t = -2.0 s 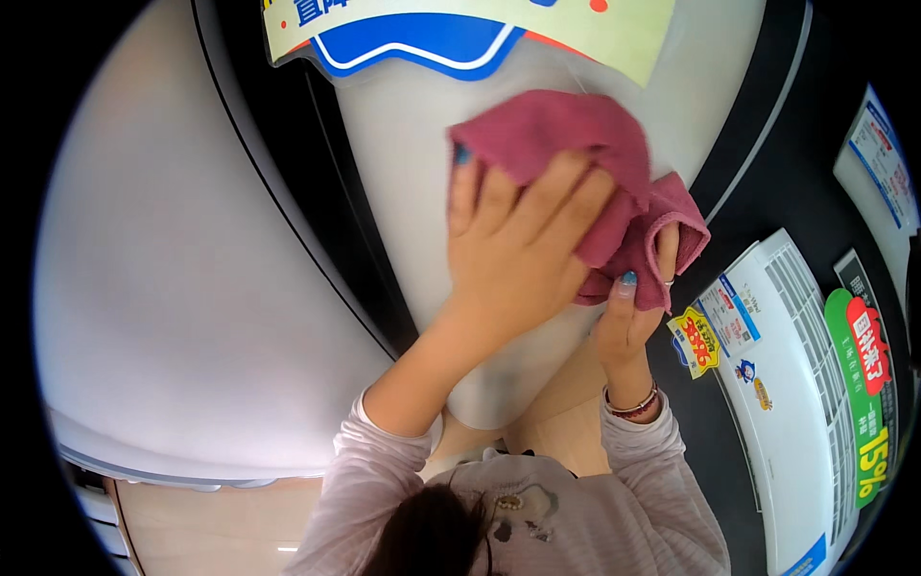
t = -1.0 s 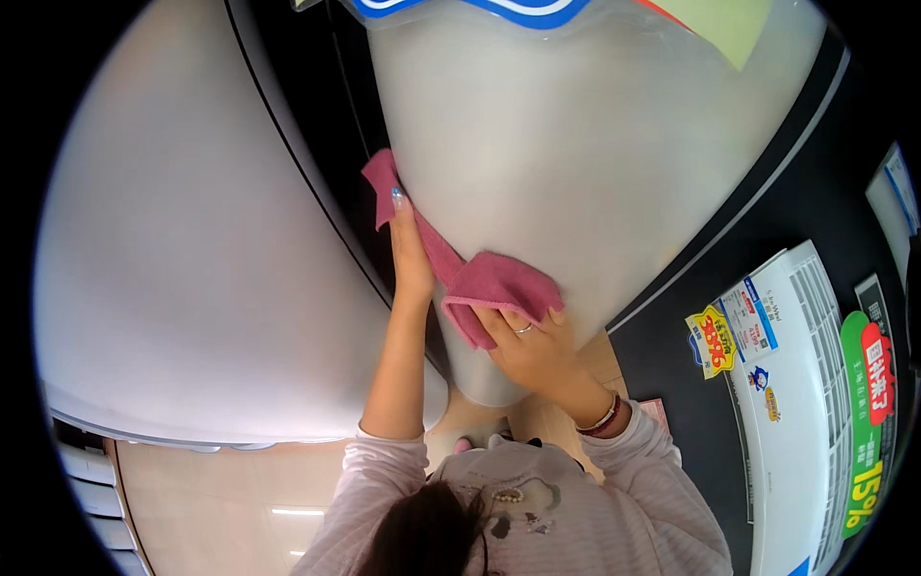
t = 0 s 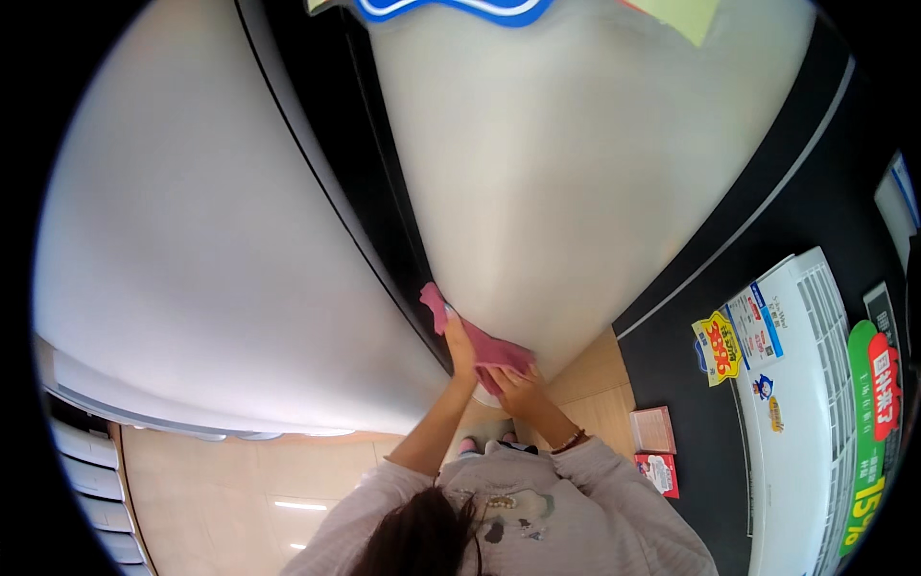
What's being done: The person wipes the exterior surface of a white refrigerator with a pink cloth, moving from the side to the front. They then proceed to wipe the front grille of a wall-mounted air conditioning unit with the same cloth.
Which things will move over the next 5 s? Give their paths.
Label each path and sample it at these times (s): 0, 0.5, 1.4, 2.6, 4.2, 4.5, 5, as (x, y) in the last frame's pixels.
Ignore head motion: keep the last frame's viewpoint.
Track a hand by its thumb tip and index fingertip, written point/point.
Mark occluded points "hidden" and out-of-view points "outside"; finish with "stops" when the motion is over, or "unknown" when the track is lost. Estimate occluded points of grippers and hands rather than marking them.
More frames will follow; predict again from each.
pink cloth: (485, 346) (608, 260) (521, 281) (492, 380) (639, 545) (637, 541) (668, 513)
left hand: (457, 309)/(469, 299) (612, 301)/(604, 269) (446, 224)/(425, 182) (483, 368)/(500, 371) (658, 479)/(676, 476) (635, 493)/(676, 477) (677, 461)/(697, 450)
right hand: (501, 387)/(494, 364) (611, 318)/(630, 288) (584, 283)/(603, 247) (491, 409)/(489, 386) outside/(663, 558) outside/(657, 566) (689, 561)/(692, 533)

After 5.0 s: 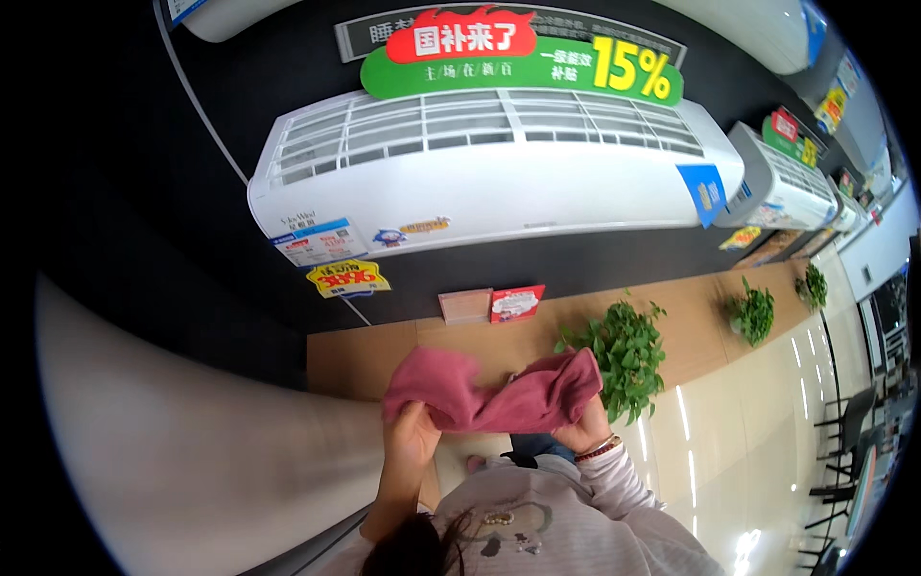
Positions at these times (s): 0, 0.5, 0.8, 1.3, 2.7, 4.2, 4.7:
pink cloth: (492, 406) (474, 260) (465, 231) (265, 236) (284, 205) (282, 198) (279, 191)
left hand: (422, 400)/(421, 365) (399, 268)/(392, 244) (381, 220)/(364, 204) (208, 206)/(207, 201) (274, 154)/(273, 150) (272, 172)/(269, 165) (277, 149)/(272, 156)
right hand: (581, 360)/(542, 357) (550, 220)/(514, 221) (557, 178)/(508, 187) (323, 227)/(308, 234) (306, 195)/(293, 202) (314, 198)/(310, 188) (302, 196)/(300, 190)

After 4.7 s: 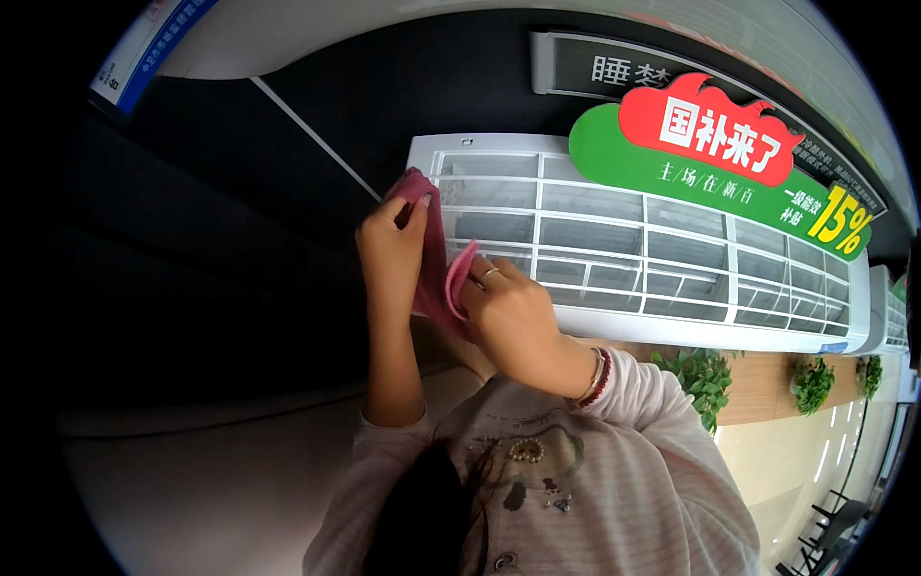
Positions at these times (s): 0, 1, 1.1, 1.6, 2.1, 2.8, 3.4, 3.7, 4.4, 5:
pink cloth: (435, 281) (445, 290) (447, 288) (462, 266) (465, 270) (471, 254) (478, 251) (480, 243) (462, 273) (471, 326)
left hand: (423, 200)/(414, 202) (421, 202)/(416, 194) (420, 200)/(417, 195) (431, 179)/(430, 163) (434, 183)/(428, 160) (435, 171)/(430, 149) (448, 173)/(434, 150) (486, 179)/(480, 156) (411, 222)/(400, 205) (426, 321)/(421, 306)
right hand: (473, 309)/(470, 297) (516, 323)/(512, 309) (530, 328)/(525, 310) (540, 307)/(547, 270) (531, 355)/(524, 303) (538, 268)/(533, 248) (547, 277)/(542, 259) (536, 270)/(530, 252) (540, 318)/(530, 301) (553, 343)/(535, 325)

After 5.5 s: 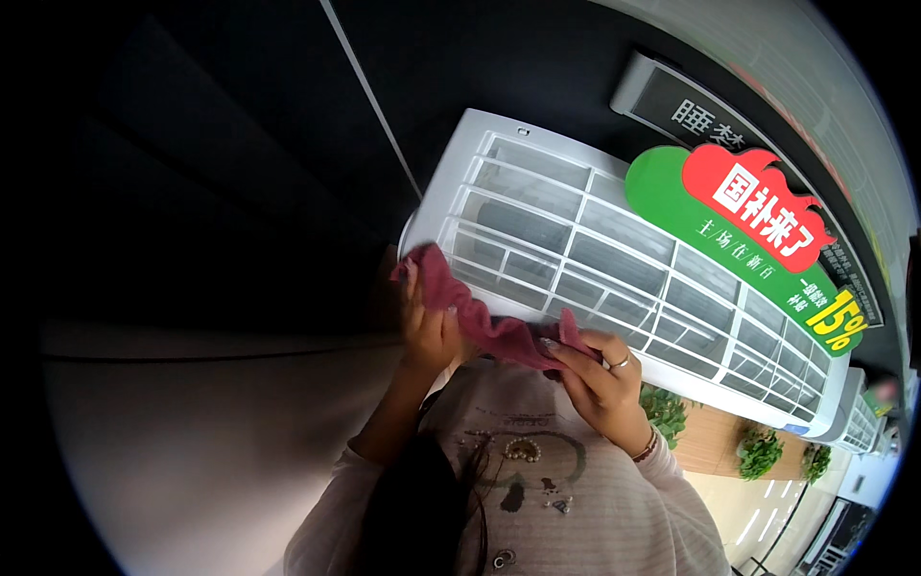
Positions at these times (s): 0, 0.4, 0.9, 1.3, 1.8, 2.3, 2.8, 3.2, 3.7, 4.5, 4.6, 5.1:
pink cloth: (485, 325) (481, 318) (481, 313) (487, 314) (488, 306) (493, 297) (529, 289) (493, 285) (492, 274) (541, 323) (490, 319) (474, 338)
left hand: (453, 306)/(444, 274) (436, 276)/(433, 271) (434, 266)/(433, 262) (418, 276)/(419, 272) (420, 268)/(422, 258) (444, 224)/(444, 208) (443, 260)/(441, 242) (454, 285)/(456, 280) (477, 300)/(480, 277) (478, 337)/(477, 316) (401, 344)/(391, 306) (420, 303)/(417, 275)
right hand: (566, 363)/(558, 347) (560, 348)/(555, 327) (551, 317)/(549, 294) (582, 336)/(578, 315) (564, 307)/(562, 284) (557, 297)/(557, 275) (618, 286)/(620, 263) (551, 259)/(547, 231) (524, 251)/(514, 228) (614, 311)/(615, 284) (599, 331)/(599, 307) (539, 386)/(532, 371)

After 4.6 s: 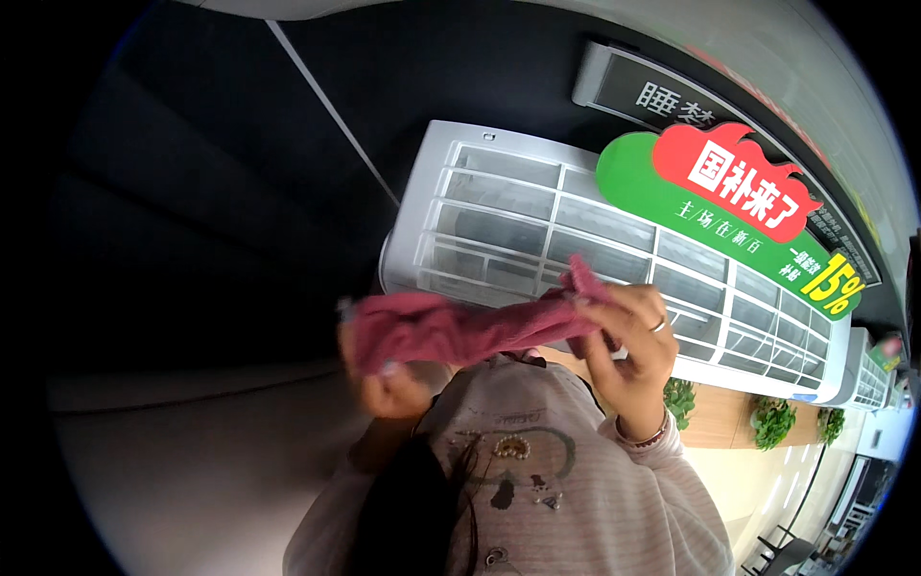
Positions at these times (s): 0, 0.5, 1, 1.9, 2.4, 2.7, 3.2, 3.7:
pink cloth: (472, 331) (463, 349) (432, 349) (452, 359) (486, 350) (483, 341) (492, 336) (492, 336)
left hand: (391, 365)/(377, 329) (407, 322)/(399, 295) (336, 335)/(343, 295) (398, 351)/(389, 336) (458, 326)/(452, 313) (483, 334)/(477, 319) (490, 333)/(492, 318) (484, 345)/(484, 330)
right hand: (584, 330)/(579, 307) (533, 389)/(523, 376) (539, 405)/(532, 389) (535, 382)/(535, 368) (555, 381)/(558, 366) (555, 381)/(556, 366) (564, 374)/(569, 362) (567, 375)/(571, 363)

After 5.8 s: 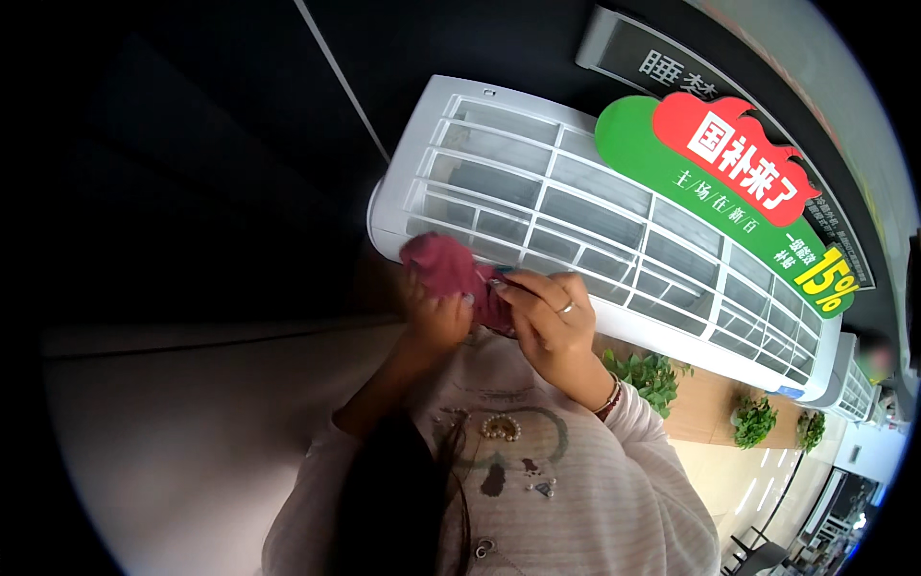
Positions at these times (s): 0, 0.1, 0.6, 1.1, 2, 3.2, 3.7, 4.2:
pink cloth: (458, 278) (438, 271) (465, 247) (565, 269) (439, 267) (429, 264) (429, 282) (446, 255)
left hand: (464, 297)/(457, 269) (430, 273)/(416, 252) (477, 278)/(461, 250) (557, 308)/(558, 290) (405, 229)/(390, 187) (384, 224)/(374, 183) (392, 275)/(373, 246) (422, 160)/(425, 122)
right hand: (520, 308)/(509, 288) (504, 303)/(489, 281) (579, 285)/(578, 270) (634, 289)/(638, 272) (521, 286)/(512, 271) (503, 275)/(498, 260) (502, 288)/(493, 273) (538, 299)/(536, 284)

